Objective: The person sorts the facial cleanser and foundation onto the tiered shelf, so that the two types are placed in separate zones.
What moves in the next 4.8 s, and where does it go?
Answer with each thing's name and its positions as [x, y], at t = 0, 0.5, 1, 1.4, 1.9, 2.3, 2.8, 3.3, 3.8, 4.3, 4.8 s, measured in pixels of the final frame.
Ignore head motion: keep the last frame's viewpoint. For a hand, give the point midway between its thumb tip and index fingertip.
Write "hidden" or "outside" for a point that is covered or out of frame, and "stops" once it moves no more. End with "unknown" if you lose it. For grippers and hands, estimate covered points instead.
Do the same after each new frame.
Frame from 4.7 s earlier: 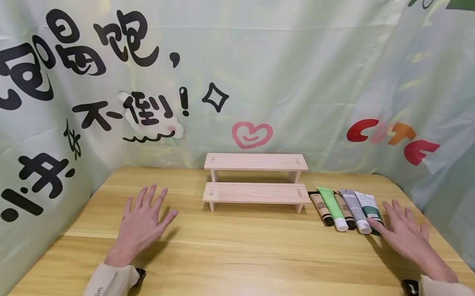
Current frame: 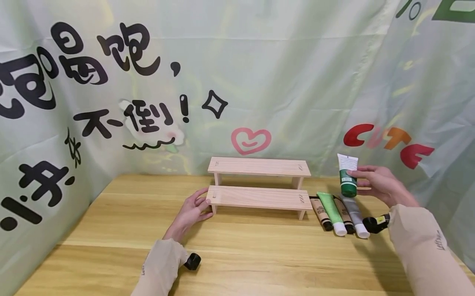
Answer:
white and dark green cleanser tube: [348, 175] [334, 168] [318, 162] [300, 158] [290, 155] [280, 152] [269, 149] [255, 146] [240, 145] [232, 147] [231, 146]
right hand: [359, 171] [345, 163] [323, 159] [307, 156] [296, 154] [288, 151] [278, 148] [263, 146] [247, 143] [237, 143] [240, 147]

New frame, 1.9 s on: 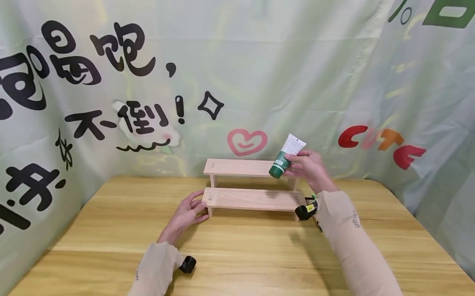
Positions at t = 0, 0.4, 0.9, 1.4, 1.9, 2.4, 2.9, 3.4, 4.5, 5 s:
white and dark green cleanser tube: [286, 156] [277, 153] [266, 151] [251, 148] [236, 146] [228, 148] stops
right hand: [293, 156] [284, 153] [274, 149] [259, 147] [243, 144] [234, 144] [237, 148] [253, 150] [298, 151] [313, 157]

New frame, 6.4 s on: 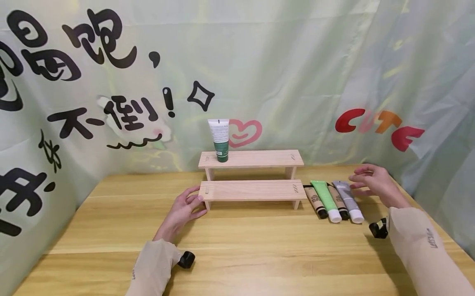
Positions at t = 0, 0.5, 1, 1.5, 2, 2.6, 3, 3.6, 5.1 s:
lavender-gray cleanser tube: [348, 201] [348, 201] [348, 201] [347, 203] [346, 202] [346, 190] [336, 172] [316, 156] [273, 137]
right hand: [357, 174] [361, 188] [360, 192] [356, 196] [354, 195] [356, 183] [345, 166] [323, 150] [282, 133]

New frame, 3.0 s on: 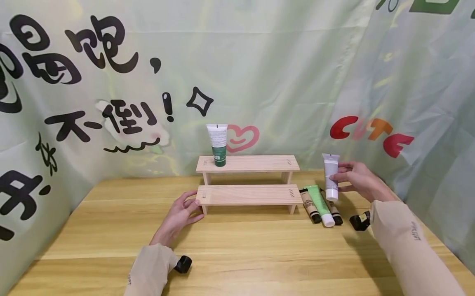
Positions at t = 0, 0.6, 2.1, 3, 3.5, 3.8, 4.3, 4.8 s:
lavender-gray cleanser tube: [331, 176] [311, 160] [270, 141] [254, 142] stops
right hand: [340, 171] [318, 155] [279, 138] [260, 139] [256, 140] [277, 142] [315, 155] [324, 172]

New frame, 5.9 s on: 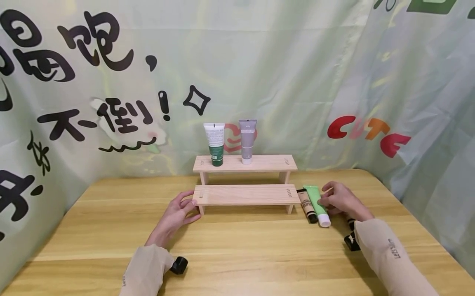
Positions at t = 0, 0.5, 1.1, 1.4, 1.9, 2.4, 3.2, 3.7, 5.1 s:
light green cleanser tube: [317, 205] [317, 204] [317, 189] [313, 180] [310, 168] [306, 155] [294, 141] [288, 137] [282, 141]
right hand: [326, 197] [324, 199] [324, 184] [320, 174] [318, 164] [313, 152] [301, 141] [296, 137] [317, 189]

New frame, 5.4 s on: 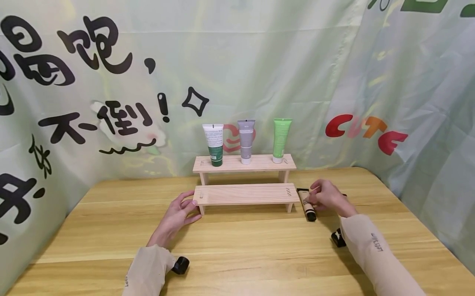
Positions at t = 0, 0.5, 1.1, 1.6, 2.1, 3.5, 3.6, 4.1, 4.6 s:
beige foundation tube with black cap: [307, 205] [308, 201] [305, 185] [294, 178] [277, 180] [236, 179] [233, 181] [219, 182] [215, 183]
right hand: [315, 196] [314, 194] [312, 177] [301, 171] [284, 172] [244, 175] [241, 176] [224, 178] [223, 183]

